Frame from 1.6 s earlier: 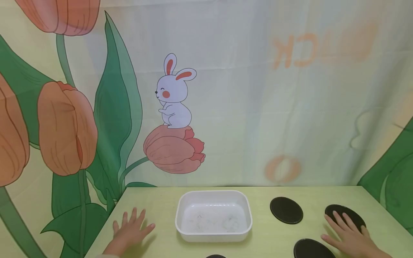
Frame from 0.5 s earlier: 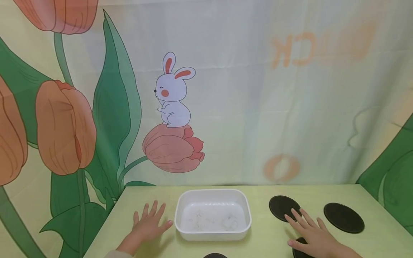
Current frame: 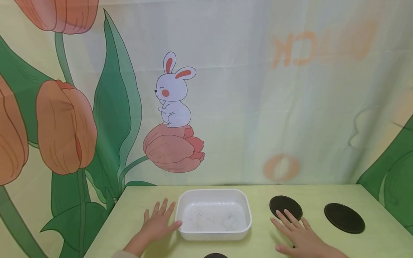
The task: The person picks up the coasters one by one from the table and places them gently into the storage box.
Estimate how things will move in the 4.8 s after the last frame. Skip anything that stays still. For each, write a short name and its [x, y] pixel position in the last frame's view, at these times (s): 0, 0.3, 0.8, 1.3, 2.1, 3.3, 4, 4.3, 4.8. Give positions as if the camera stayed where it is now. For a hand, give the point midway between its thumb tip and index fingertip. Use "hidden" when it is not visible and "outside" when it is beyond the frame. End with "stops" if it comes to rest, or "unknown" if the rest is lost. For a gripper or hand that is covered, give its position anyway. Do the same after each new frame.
right hand: [268, 223] [262, 225] [248, 230] [236, 237] [224, 242] [221, 251] [222, 252] [223, 247] [222, 244]

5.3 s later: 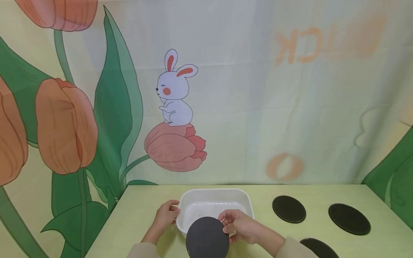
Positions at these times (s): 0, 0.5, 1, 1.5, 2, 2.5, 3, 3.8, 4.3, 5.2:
round black coaster: [207, 239] [206, 218] [207, 211] [210, 214] stops
right hand: [219, 220] [218, 203] [219, 199] [221, 201] [224, 204] [225, 200] [232, 203] [266, 213] [288, 215] [306, 229]

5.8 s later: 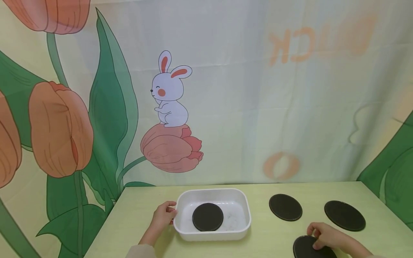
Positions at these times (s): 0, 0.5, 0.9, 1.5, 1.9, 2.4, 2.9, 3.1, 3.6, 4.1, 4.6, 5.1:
round black coaster: [314, 249] [314, 250] [314, 251] [313, 251] [310, 252] [289, 249] [259, 240] [249, 234] [227, 221] [213, 211] [209, 209] [207, 212]
right hand: [304, 232] [305, 233] [306, 233] [306, 234] [305, 234] [289, 230] [265, 218] [256, 213] [238, 204] [225, 198] [221, 197] [219, 200]

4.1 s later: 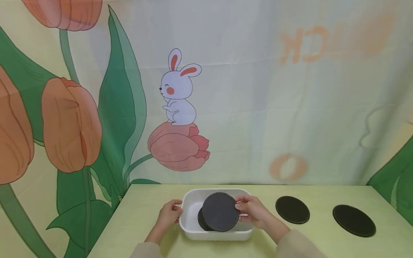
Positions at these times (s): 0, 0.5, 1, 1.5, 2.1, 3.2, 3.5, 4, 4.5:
round black coaster: [221, 211] [215, 209] [213, 212] [213, 215] stops
right hand: [232, 198] [227, 197] [224, 200] [223, 203] [226, 204] [231, 195] [240, 190] [257, 187] [271, 188]

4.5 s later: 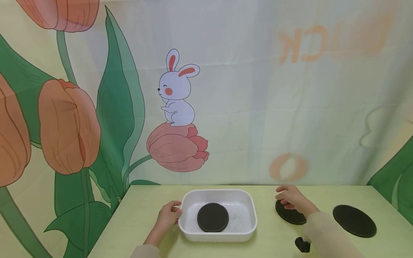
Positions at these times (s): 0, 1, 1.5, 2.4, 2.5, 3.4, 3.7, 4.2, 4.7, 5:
round black coaster: [292, 211] [292, 211] [292, 210] [291, 215] [291, 216] [292, 225] [292, 225] [290, 227] [282, 224] [267, 216]
right hand: [271, 189] [293, 194] [294, 199] [292, 204] unknown

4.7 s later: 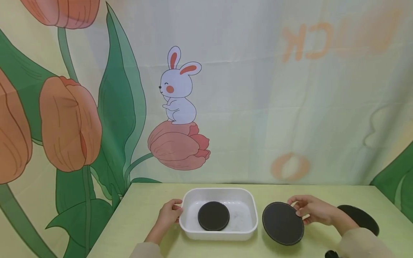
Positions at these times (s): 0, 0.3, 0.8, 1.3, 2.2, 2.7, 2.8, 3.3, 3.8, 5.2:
round black coaster: [283, 224] [268, 215] [246, 208] [226, 206] [215, 211] [213, 215] stops
right hand: [284, 203] [272, 197] [253, 192] [235, 192] [226, 199] [225, 203] [226, 203] [230, 196] [246, 190] [310, 187]

